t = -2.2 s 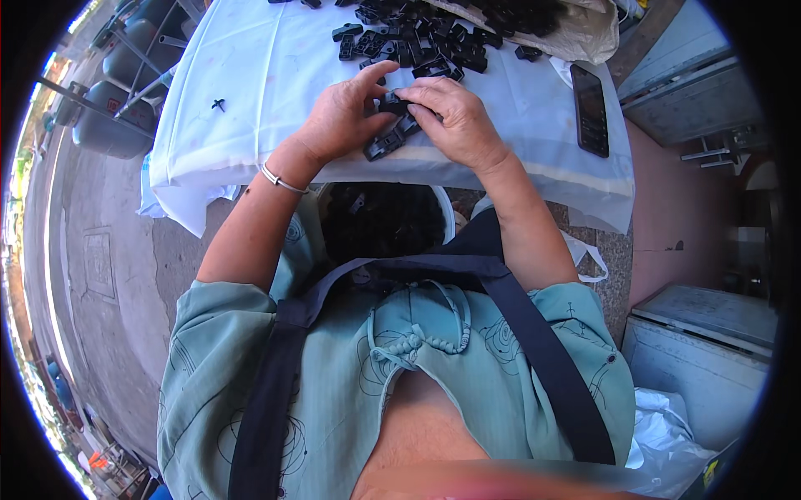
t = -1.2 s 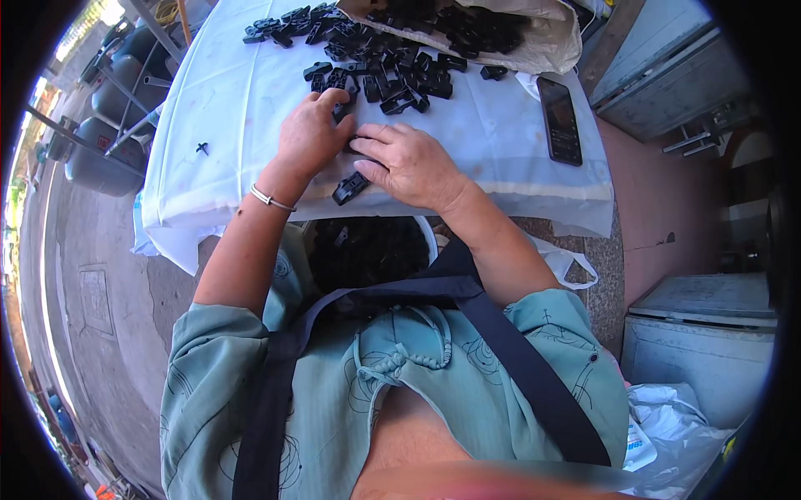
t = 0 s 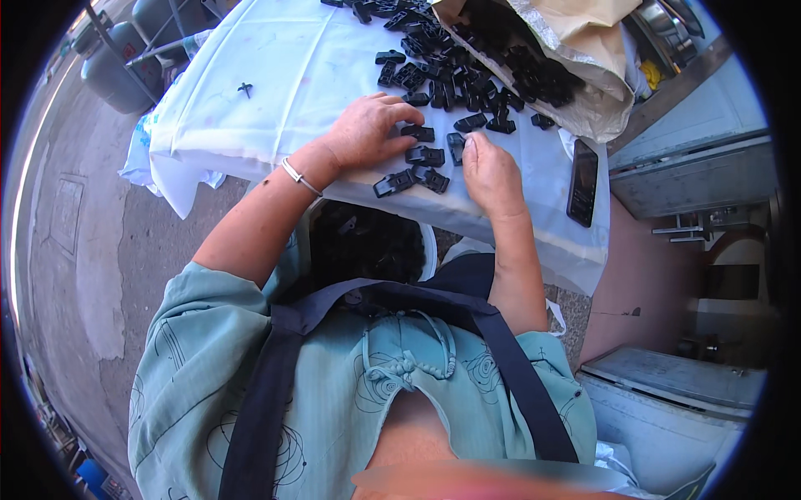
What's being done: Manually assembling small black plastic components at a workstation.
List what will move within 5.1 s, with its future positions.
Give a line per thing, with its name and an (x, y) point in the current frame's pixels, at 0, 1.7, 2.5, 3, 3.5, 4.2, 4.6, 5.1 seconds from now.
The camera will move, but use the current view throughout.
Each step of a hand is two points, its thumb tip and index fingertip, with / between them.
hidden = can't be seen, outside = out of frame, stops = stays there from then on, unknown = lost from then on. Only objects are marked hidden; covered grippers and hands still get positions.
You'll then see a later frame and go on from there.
black toy car chassis: (418, 132) (436, 138) (449, 168) stops
black toy car chassis: hidden hidden (442, 125) (443, 125) (447, 129) (449, 139) (447, 152) (447, 152)
black toy car chassis: hidden hidden hidden hidden hidden (420, 95) (415, 116) (434, 127)
black toy car shell: (456, 147) (419, 132) hidden hidden hidden hidden hidden hidden
black toy car shell: (469, 122) (469, 122) (468, 114) (420, 116) hidden hidden hidden hidden
black toy car shell: hidden hidden hidden (510, 124) (510, 124) (510, 124) (480, 127) (463, 118)
left hand: (407, 139)/(416, 121) (403, 133)/(419, 99) (404, 126)/(421, 102) (405, 133)/(422, 90) (412, 104)/(430, 86) (413, 100)/(415, 83) (410, 119)/(420, 103) (424, 131)/(445, 93)
right hand: (462, 142)/(465, 136) (429, 145)/(422, 129) (472, 120)/(477, 105) (432, 127)/(424, 111) (427, 136)/(420, 119) (435, 137)/(430, 120) (479, 130)/(483, 117) (458, 128)/(465, 104)

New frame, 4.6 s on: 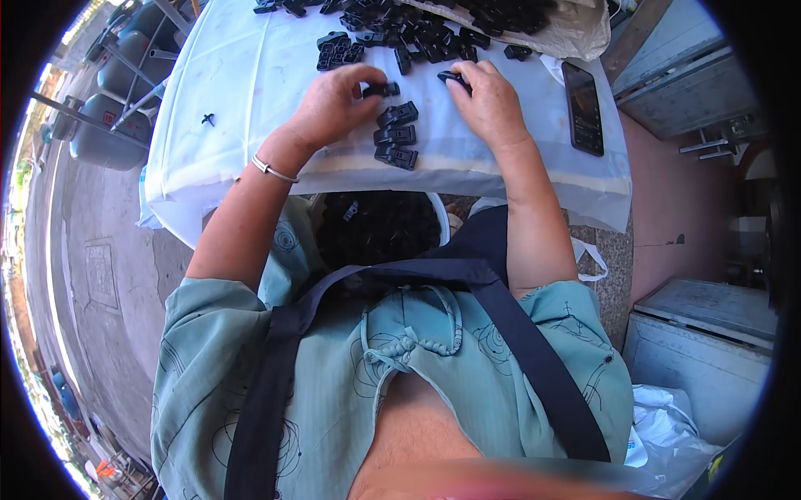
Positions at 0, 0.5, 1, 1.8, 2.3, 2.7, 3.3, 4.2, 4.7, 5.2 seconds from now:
black toy car chassis: (380, 89) (404, 93) (395, 95) (387, 131) stops
black toy car chassis: hidden hidden hidden (390, 71) (380, 76) (391, 93) (378, 96) (389, 146) stops
black toy car chassis: hidden hidden hidden hidden hidden hidden hidden (379, 83) (382, 108) (382, 107)
black toy car shell: (453, 80) (424, 76) (399, 91) hidden hidden hidden hidden hidden hidden hidden
black toy car shell: hidden hidden hidden (444, 77) (436, 91) (407, 82) hidden hidden hidden hidden
black toy car shell: hidden hidden hidden hidden hidden hidden hidden (429, 80) (417, 102) (385, 102)
left hand: (377, 93)/(382, 74) (397, 101)/(406, 56) (383, 93)/(396, 59) (377, 83)/(382, 70) (390, 84)/(389, 72) (377, 108)/(386, 65) (349, 66)/(342, 39) (371, 83)/(371, 67) (369, 121)/(377, 89) (374, 121)/(380, 81)
right hand: (455, 83)/(457, 69) (428, 87)/(426, 61) (411, 101)/(396, 88) (445, 85)/(448, 67) (448, 96)/(438, 73) (412, 98)/(403, 76) (407, 105)/(397, 87) (440, 83)/(431, 60) (421, 121)/(411, 100) (401, 112)/(387, 94)

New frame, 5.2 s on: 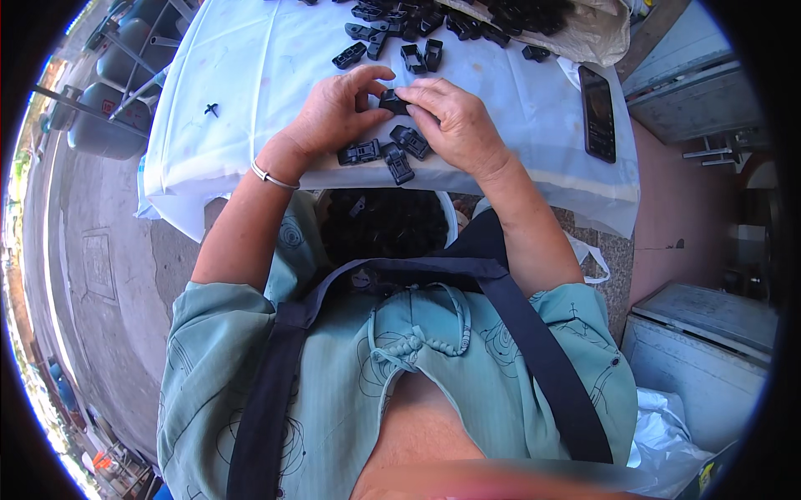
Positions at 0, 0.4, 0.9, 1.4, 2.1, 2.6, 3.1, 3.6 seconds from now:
black toy car chassis: (393, 102) (391, 108) (403, 133) stops
black toy car chassis: (349, 55) (348, 55) (364, 82) (374, 82) hidden hidden (420, 139) (420, 139)
black toy car chassis: hidden hidden hidden hidden hidden hidden (399, 61) (404, 79)
black toy car shell: (413, 59) (413, 59) (435, 69) (456, 104) hidden hidden hidden hidden
black toy car shell: (433, 55) (433, 55) (433, 55) (433, 55) (433, 55) (441, 58) (447, 60) (413, 70)
left hand: (384, 116)/(391, 74) (357, 71)/(356, 41) (357, 66)/(355, 59) (367, 89)/(380, 64) (371, 69)/(370, 46) (387, 72)/(401, 51) (388, 67)/(415, 42) (401, 91)/(415, 47)
right hand: (412, 109)/(399, 89) (408, 120)/(396, 99) (441, 72)/(445, 66) (448, 97)/(448, 78) (412, 95)/(398, 80) (452, 74)/(426, 54) (450, 76)/(443, 51) (417, 95)/(411, 71)

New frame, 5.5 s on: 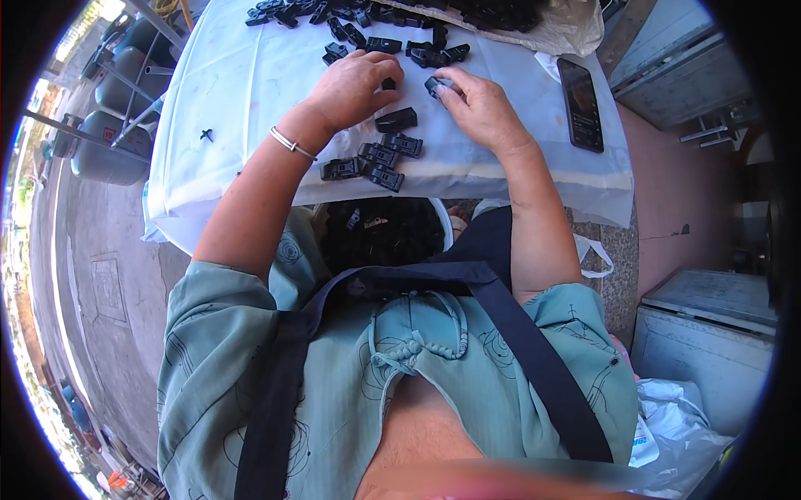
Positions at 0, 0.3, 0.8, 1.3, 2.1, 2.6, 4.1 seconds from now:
black toy car chassis: (389, 84) (390, 93) (390, 93) (408, 131) stops
black toy car chassis: hidden hidden hidden (381, 83) (392, 111) (392, 99) (393, 106)
black toy car shell: (441, 87) (444, 90) (397, 91) hidden hidden hidden hidden
left hand: (393, 93)/(400, 74) (395, 102)/(395, 72) (383, 106)/(394, 64) (372, 89)/(380, 71) (381, 115)/(390, 95) (379, 107)/(387, 69) (383, 61)/(392, 41)
right hand: (439, 92)/(436, 73) (443, 97)/(441, 74) (405, 103)/(394, 80) (433, 60)/(426, 46) (455, 88)/(456, 83) (440, 103)/(432, 79) (420, 109)/(404, 85)

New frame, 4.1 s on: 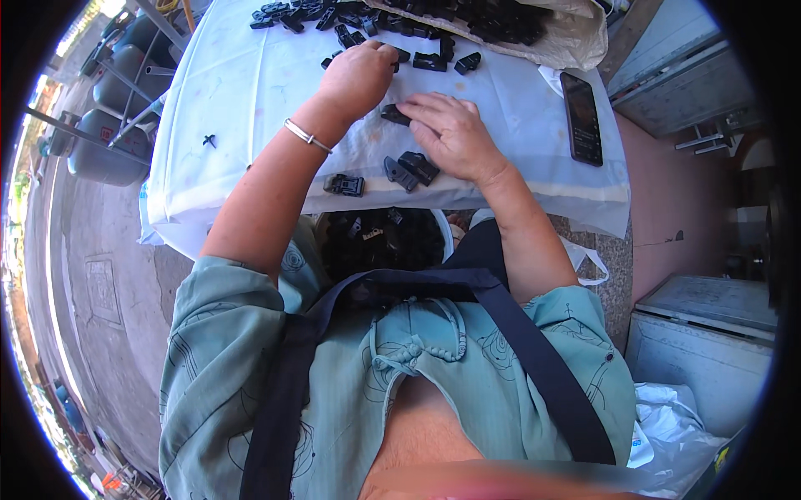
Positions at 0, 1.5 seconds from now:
black toy car chassis: (396, 115) (413, 117)
black toy car chassis: (398, 55) (378, 90)
left hand: (386, 69)/(397, 49) (370, 99)/(379, 83)
right hand: (423, 120)/(408, 95) (444, 71)/(446, 51)

